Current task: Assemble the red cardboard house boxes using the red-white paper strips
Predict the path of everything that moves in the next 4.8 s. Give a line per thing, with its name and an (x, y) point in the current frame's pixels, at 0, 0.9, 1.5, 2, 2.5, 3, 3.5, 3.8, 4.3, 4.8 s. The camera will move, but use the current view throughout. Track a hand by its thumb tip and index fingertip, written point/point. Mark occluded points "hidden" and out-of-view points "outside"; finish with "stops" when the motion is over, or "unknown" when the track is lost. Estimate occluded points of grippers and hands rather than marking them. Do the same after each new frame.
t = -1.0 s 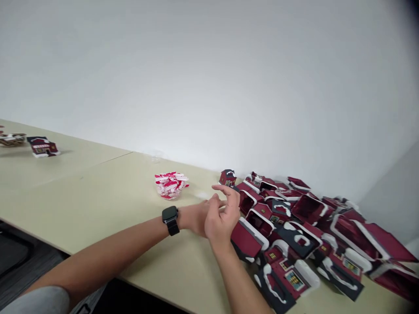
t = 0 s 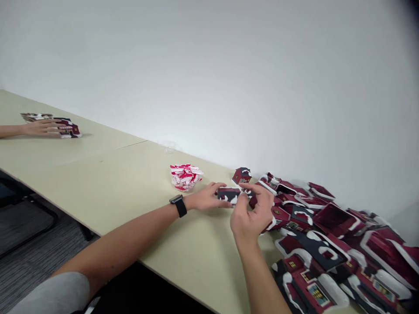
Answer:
red cardboard house box: (231, 194) (231, 185) (227, 186) (230, 190) (229, 194) (217, 192) (221, 194) stops
red-white paper strip: hidden hidden (187, 168) (220, 180) (229, 186) (212, 174) (221, 180) (222, 185) stops
left hand: (230, 206)/(230, 188) (192, 166)/(191, 168) (185, 168)/(188, 171) (220, 181)/(220, 180) (227, 190)/(230, 190) (210, 162)/(212, 175) (223, 182)/(226, 184) (223, 187)/(229, 185) (219, 183)/(228, 186) (221, 183)/(228, 186)
right hand: (247, 192)/(242, 185) (227, 183)/(237, 185) (223, 185)/(233, 185) (228, 184)/(233, 191) (223, 188)/(229, 193) (220, 186)/(225, 192) (226, 184)/(226, 192) (229, 184)/(228, 192) stops

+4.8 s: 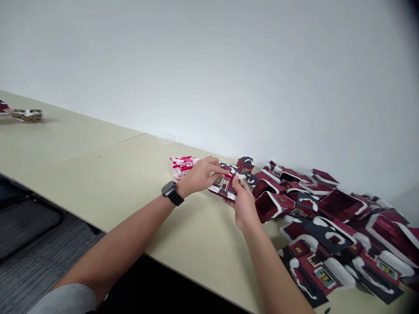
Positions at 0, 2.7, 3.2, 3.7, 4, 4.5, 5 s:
red cardboard house box: (314, 270) (325, 276) (343, 258) (247, 191) (222, 181) stops
left hand: (224, 174)/(232, 176) (343, 290)/(306, 247) (344, 281)/(319, 245) (231, 187)/(243, 177) (216, 166)/(228, 171) (192, 163)/(189, 167) (191, 164)/(191, 164)
right hand: (234, 174)/(231, 181) (226, 174)/(221, 179) (225, 174)/(221, 177) (257, 167)/(232, 168) (238, 177)/(226, 170) (231, 175)/(227, 172) (229, 177)/(226, 175)

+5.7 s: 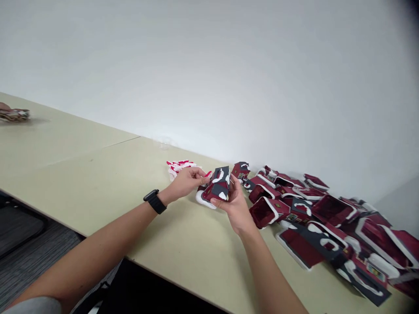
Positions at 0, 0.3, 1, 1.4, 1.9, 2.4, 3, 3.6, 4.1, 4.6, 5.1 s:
red cardboard house box: (217, 187) (213, 189) (211, 193) (217, 191) (217, 192) (220, 190) (219, 190) (217, 186) (216, 190) (218, 194) (192, 214)
red-white paper strip: (208, 175) (205, 178) (205, 177) (210, 180) (213, 180) (216, 178) (217, 179) (217, 177) (215, 187) (209, 196) (196, 217)
left hand: (213, 179)/(205, 182) (212, 176)/(201, 185) (212, 180)/(205, 175) (210, 180)/(214, 179) (213, 180)/(214, 178) (213, 178)/(216, 177) (211, 179)/(214, 180) (212, 173)/(219, 178) (217, 188)/(219, 173) (219, 196)/(220, 179) (191, 219)/(191, 191)
right hand: (211, 200)/(226, 173) (209, 201)/(224, 176) (213, 201)/(216, 181) (222, 194)/(218, 181) (227, 191)/(216, 185) (229, 187)/(218, 181) (228, 189)/(218, 183) (232, 185)/(219, 181) (220, 187)/(219, 179) (215, 195)/(221, 184) (228, 187)/(213, 184)

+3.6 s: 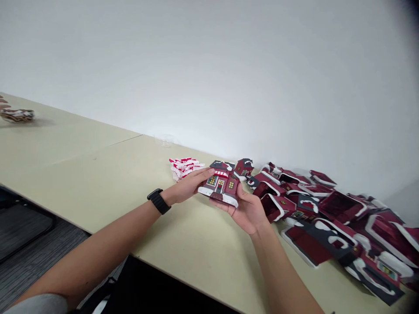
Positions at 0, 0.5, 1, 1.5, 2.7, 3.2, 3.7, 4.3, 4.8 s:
red cardboard house box: (221, 183) (220, 187) (222, 192) (196, 212) (46, 118) stops
red cardboard house box: (276, 207) (276, 207) (276, 207) (276, 207) (276, 207) (283, 200) (237, 178) (234, 187) (232, 189)
red-white paper strip: (221, 174) (219, 184) (214, 194) (201, 216) (37, 116) hidden hidden hidden hidden
left hand: (216, 170)/(223, 175) (221, 185)/(222, 170) (223, 193)/(224, 176) (194, 216)/(194, 189) (273, 197)/(264, 187) (293, 204)/(274, 197) (220, 161)/(229, 180) (181, 167)/(181, 167) (180, 165)/(180, 166)
right hand: (236, 182)/(223, 178) (224, 184)/(222, 176) (218, 192)/(224, 181) (232, 184)/(217, 182) (215, 189)/(212, 188) unknown

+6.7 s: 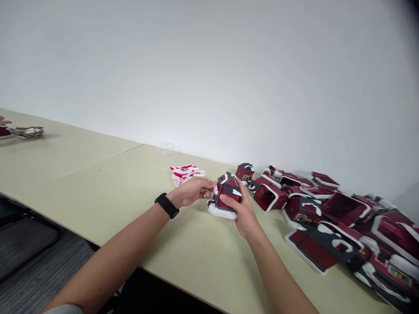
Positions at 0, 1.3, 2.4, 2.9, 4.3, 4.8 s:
red cardboard house box: (225, 195) (225, 194) (221, 195) (223, 196) (57, 147) (57, 147)
red-white paper strip: (215, 189) (216, 188) (221, 191) hidden (38, 146) hidden
left hand: (220, 183)/(213, 188) (220, 183)/(216, 188) (225, 189)/(220, 178) (228, 190)/(221, 177) (129, 177)/(124, 170) unknown
right hand: (221, 194)/(232, 175) (219, 197)/(230, 173) (222, 191)/(224, 183) (222, 192)/(226, 183) (230, 185)/(222, 188) (256, 185)/(261, 179)

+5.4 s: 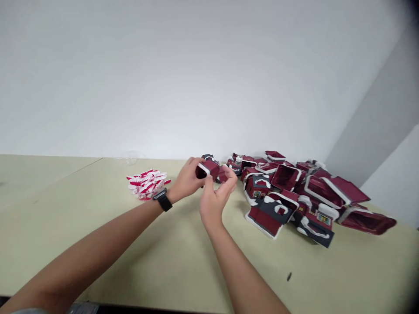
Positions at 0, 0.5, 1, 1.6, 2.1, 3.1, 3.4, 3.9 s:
red cardboard house box: (211, 170) (191, 187) (188, 193) (191, 192) (184, 191) (181, 195) (184, 194) (186, 191)
red-white paper strip: hidden hidden hidden hidden (157, 177) (170, 195) (156, 224) (162, 218)
left hand: (211, 176)/(208, 164) (156, 181)/(159, 175) (152, 181)/(156, 185) (150, 181)/(154, 186) (151, 177)/(156, 178) (173, 194)/(173, 196) (167, 191)/(165, 196) (167, 220)/(153, 223)
right hand: (212, 175)/(223, 166) (188, 180)/(195, 179) (185, 184)/(193, 184) (190, 182)/(196, 183) (184, 184)/(184, 182) (176, 191)/(178, 185) (178, 190)/(183, 183) (183, 187)/(187, 183)

